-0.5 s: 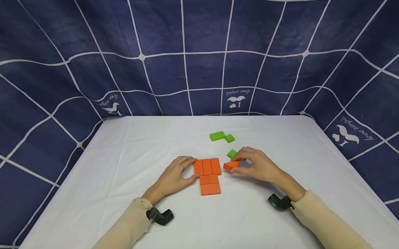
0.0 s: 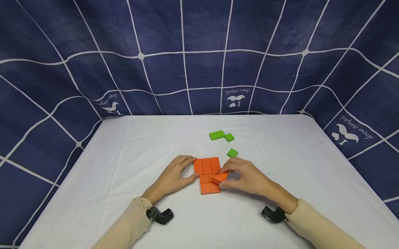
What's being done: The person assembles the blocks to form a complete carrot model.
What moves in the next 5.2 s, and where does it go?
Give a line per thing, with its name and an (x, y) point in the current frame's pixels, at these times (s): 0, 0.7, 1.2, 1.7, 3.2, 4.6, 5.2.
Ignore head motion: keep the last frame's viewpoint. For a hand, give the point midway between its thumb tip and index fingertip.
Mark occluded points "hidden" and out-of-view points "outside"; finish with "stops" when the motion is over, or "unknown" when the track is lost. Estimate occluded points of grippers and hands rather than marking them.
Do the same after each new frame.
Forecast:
orange triangular block: (219, 178) (212, 193) (211, 195) stops
green rectangular block: (217, 135) (217, 135) (217, 135) (217, 135) (218, 135) (208, 146) (206, 154)
right hand: (218, 183) (209, 199) (207, 203) (207, 201) (218, 134) (210, 146) (208, 155)

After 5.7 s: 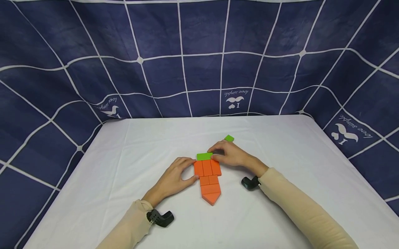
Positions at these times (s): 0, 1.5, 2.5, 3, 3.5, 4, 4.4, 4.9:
small green square block: (229, 138) (229, 138) (216, 140) (201, 145) (194, 150) stops
right hand: (208, 156) (229, 138) (216, 140) (201, 145) (193, 150) (194, 149) (201, 143) (219, 147)

